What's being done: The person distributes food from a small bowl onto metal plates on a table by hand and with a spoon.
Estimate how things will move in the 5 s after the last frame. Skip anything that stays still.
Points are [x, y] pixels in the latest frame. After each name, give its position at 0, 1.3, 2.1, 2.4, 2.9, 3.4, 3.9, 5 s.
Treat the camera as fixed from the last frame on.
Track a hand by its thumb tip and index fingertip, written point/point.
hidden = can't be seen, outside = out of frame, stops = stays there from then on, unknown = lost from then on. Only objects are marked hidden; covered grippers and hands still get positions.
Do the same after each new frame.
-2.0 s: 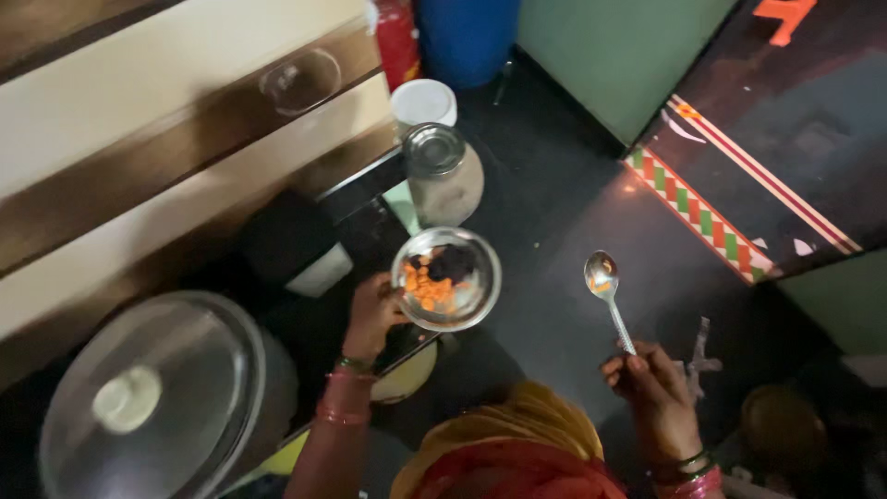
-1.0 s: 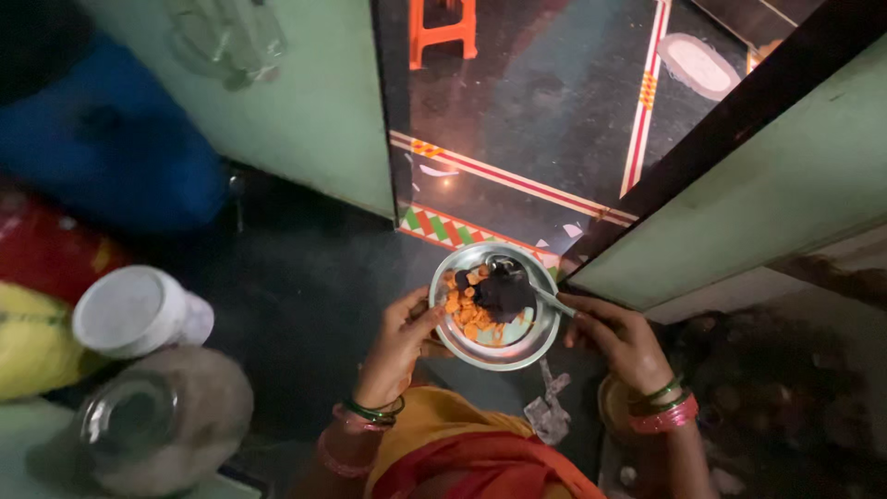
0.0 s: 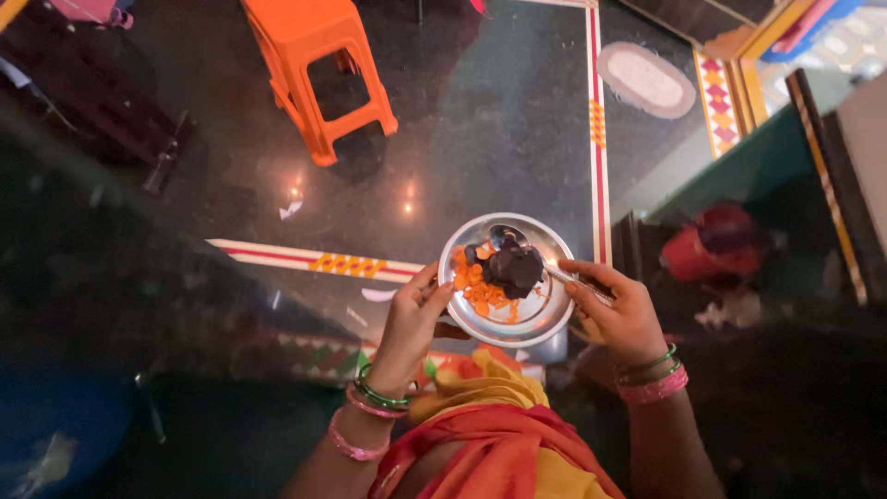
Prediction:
small steel bowl with grated carrot: [507, 280] outside outside outside outside outside outside outside
steel spoon: [546, 266] outside outside outside outside outside outside outside
left hand: [450, 282]/[455, 259] outside outside outside outside outside outside outside
right hand: [569, 288]/[562, 266] outside outside outside outside outside outside outside

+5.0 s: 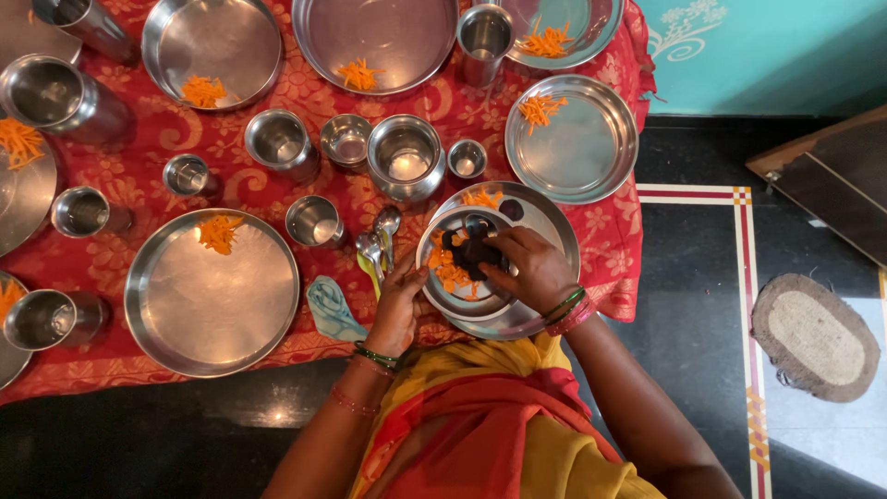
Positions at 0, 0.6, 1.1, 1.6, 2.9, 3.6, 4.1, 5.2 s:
small steel bowl with grated carrot: [473, 263] [513, 233] [520, 216] [528, 201] [557, 149] [547, 140] [554, 159] [357, 245]
steel spoon: [491, 243] [553, 224] [557, 202] [564, 187] [592, 134] [583, 124] hidden [397, 224]
dark beetroot slice: hidden [551, 182] [577, 106] [574, 99] stops
left hand: [424, 271]/[424, 246] [467, 239]/[465, 222] [480, 228]/[472, 213] [491, 213]/[483, 201] [517, 159]/[505, 143] [511, 153]/[502, 141] [513, 171]/[502, 154] [297, 272]/[300, 240]
right hand: [485, 268]/[489, 240] [562, 188]/[555, 184] [583, 108]/[582, 110] [592, 92]/[592, 101] [584, 37]/[587, 30] [572, 72]/[568, 64] [545, 135]/[537, 124] [402, 152]/[391, 141]

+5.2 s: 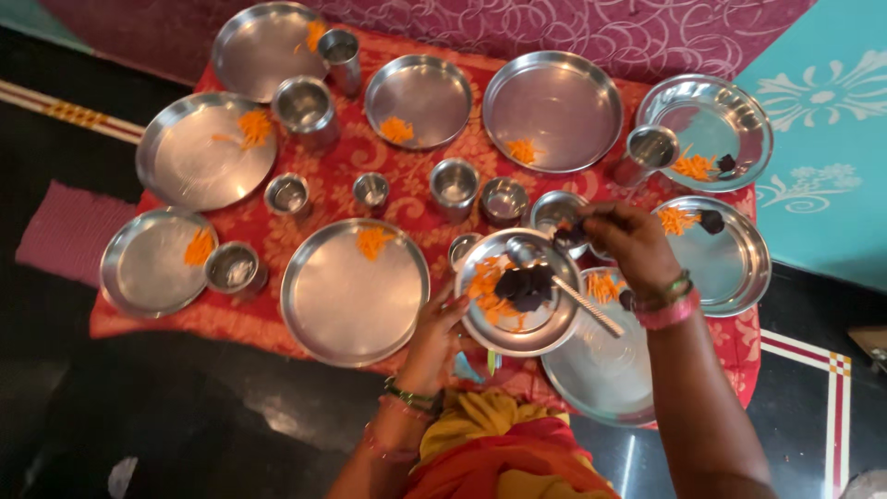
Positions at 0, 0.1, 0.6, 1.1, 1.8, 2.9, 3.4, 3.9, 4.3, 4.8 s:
small steel bowl with grated carrot: [520, 291] [503, 278] [437, 256] [435, 243] [356, 248] [337, 215] [341, 231] [350, 230] [372, 281] [423, 341]
steel spoon: [563, 284] [552, 276] [478, 252] [474, 239] [374, 223] [374, 211] [377, 224] [387, 227] [396, 260] [452, 321]
dark beetroot slice: [570, 234] [581, 183] [553, 169] [548, 161] stops
dark beetroot slice: hidden hidden hidden hidden hidden [448, 138] [437, 158] [422, 137] stops
left hand: [466, 297]/[467, 272] [449, 288]/[449, 261] [391, 265]/[391, 251] [390, 244]/[395, 233] [300, 249]/[320, 233] [288, 214]/[303, 203] [293, 233]/[302, 223] [299, 232]/[313, 220] [320, 267]/[340, 254] [374, 319]/[396, 306]
right hand: [588, 227]/[579, 216] [601, 182]/[594, 172] [559, 166]/[557, 165] [593, 134]/[592, 134] [374, 247]/[381, 227] [456, 136]/[458, 134] [443, 151]/[445, 150] [424, 144]/[426, 138] [382, 276]/[396, 254] [432, 360]/[446, 333]

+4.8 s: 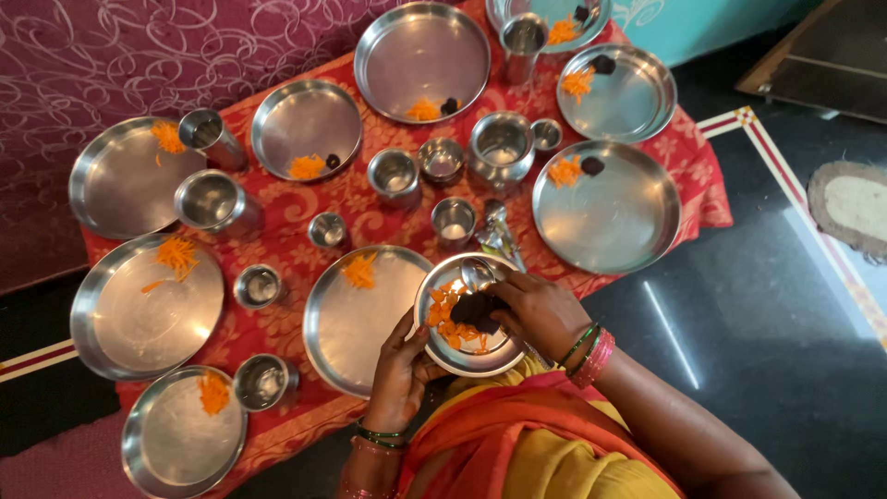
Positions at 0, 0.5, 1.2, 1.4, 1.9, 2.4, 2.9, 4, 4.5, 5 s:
small steel bowl with grated carrot: [474, 315] [608, 229] [563, 214] [504, 277] [417, 415] [383, 453] outside outside outside outside
steel spoon: [484, 281] [644, 225] [592, 202] [525, 256] [430, 384] [399, 424] [332, 481] outside outside outside
dark beetroot slice: hidden [657, 204] [598, 189] [530, 216] [387, 253] [397, 253] stops
left hand: [423, 329]/[429, 306] [565, 245]/[554, 225] [528, 252]/[508, 232] [483, 324]/[459, 302] [405, 471]/[391, 448] outside/[356, 486] outside outside outside outside
right hand: [496, 320]/[490, 291] [659, 208]/[654, 193] [615, 180]/[606, 170] [542, 206]/[526, 199] [391, 248]/[385, 240] [391, 242]/[394, 236] [320, 416]/[299, 407] outside outside outside

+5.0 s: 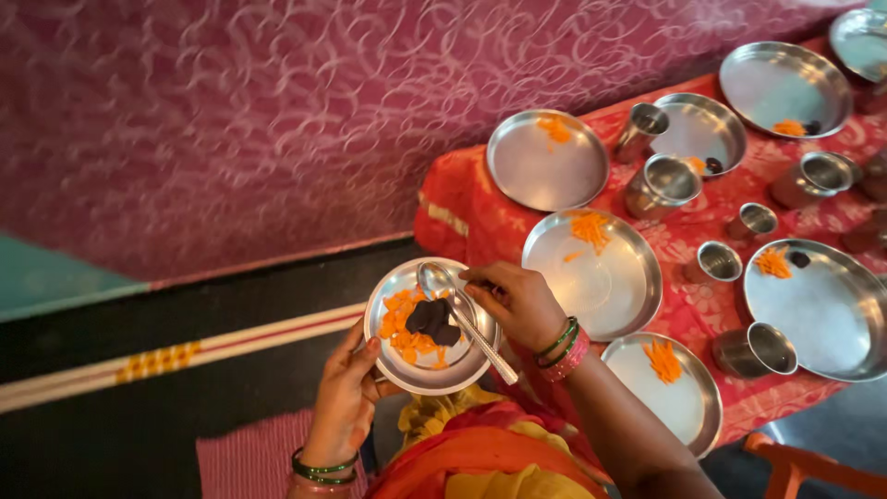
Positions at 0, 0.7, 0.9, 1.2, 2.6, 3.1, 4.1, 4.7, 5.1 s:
small steel bowl with grated carrot: [432, 326] [441, 159] [439, 153] [438, 158] [469, 144] [477, 129] [479, 165] [510, 199] [540, 221]
steel spoon: [467, 323] [461, 173] [450, 171] [445, 173] [481, 155] [487, 143] [486, 184] [523, 218] [553, 240]
dark beetroot slice: hidden hidden hidden hidden [578, 172] [575, 141] stops
dark beetroot slice: hidden hidden hidden hidden hidden hidden [558, 195] [618, 269] [616, 267]
left hand: [374, 339]/[383, 313] [404, 142]/[421, 137] [411, 131]/[430, 131] [414, 133]/[431, 141] [442, 118]/[453, 128] [452, 103]/[467, 112] [456, 132]/[476, 142] [485, 170]/[499, 175] [510, 192]/[521, 192]
right hand: [471, 292]/[466, 275] [457, 136]/[460, 126] [434, 127]/[443, 113] [427, 140]/[431, 130] [580, 173]/[587, 176] [536, 126]/[540, 128] [554, 205]/[562, 208] [621, 276]/[625, 278] [618, 272]/[623, 277]

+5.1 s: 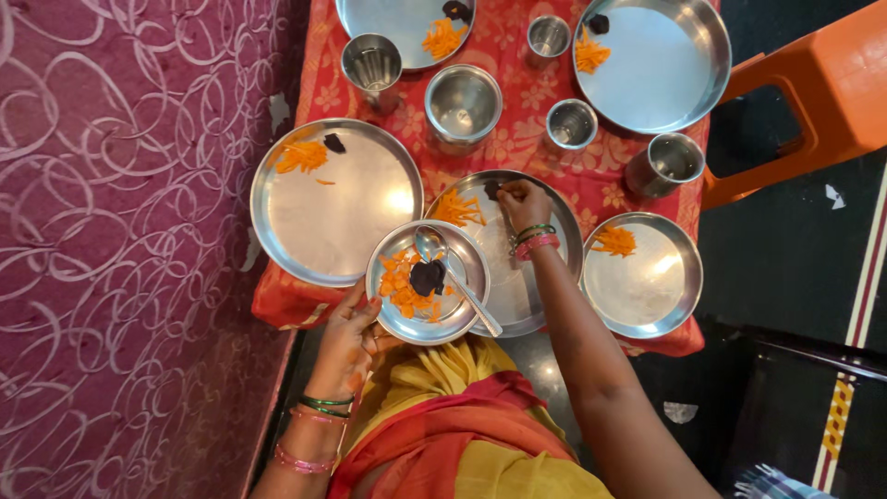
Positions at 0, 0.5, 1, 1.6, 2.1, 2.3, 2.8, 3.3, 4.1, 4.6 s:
small steel bowl with grated carrot: [428, 281] [459, 273] [459, 311] [486, 315] [540, 298] [559, 292] [589, 276] [596, 286] [463, 344] [392, 344]
steel spoon: [459, 283] [491, 279] [488, 286] [516, 332] [570, 311] [587, 303] [617, 285] [626, 296] [492, 345] [421, 338]
dark beetroot slice: hidden [456, 269] [457, 329] [663, 274] [638, 230] [628, 230] [645, 232] stops
bunch of small beetroot pieces: hidden hidden hidden [495, 314] [547, 294] [564, 287] [594, 273] [617, 289] [536, 303] [502, 250]
left hand: [377, 300]/[377, 274] [401, 286]/[406, 257] [404, 314]/[419, 281] [427, 313]/[442, 282] [492, 300]/[491, 275] [513, 296]/[508, 271] [545, 285]/[539, 260] [548, 293]/[544, 267] [412, 362]/[420, 334] [341, 373]/[347, 340]
right hand: [501, 192]/[506, 189] [538, 218]/[535, 203] [463, 337]/[462, 310] [679, 282]/[682, 274] [651, 230]/[651, 225] [641, 230]/[641, 226] [669, 231]/[673, 228] [633, 296]/[625, 282] [556, 304]/[553, 289] [515, 247]/[512, 233]

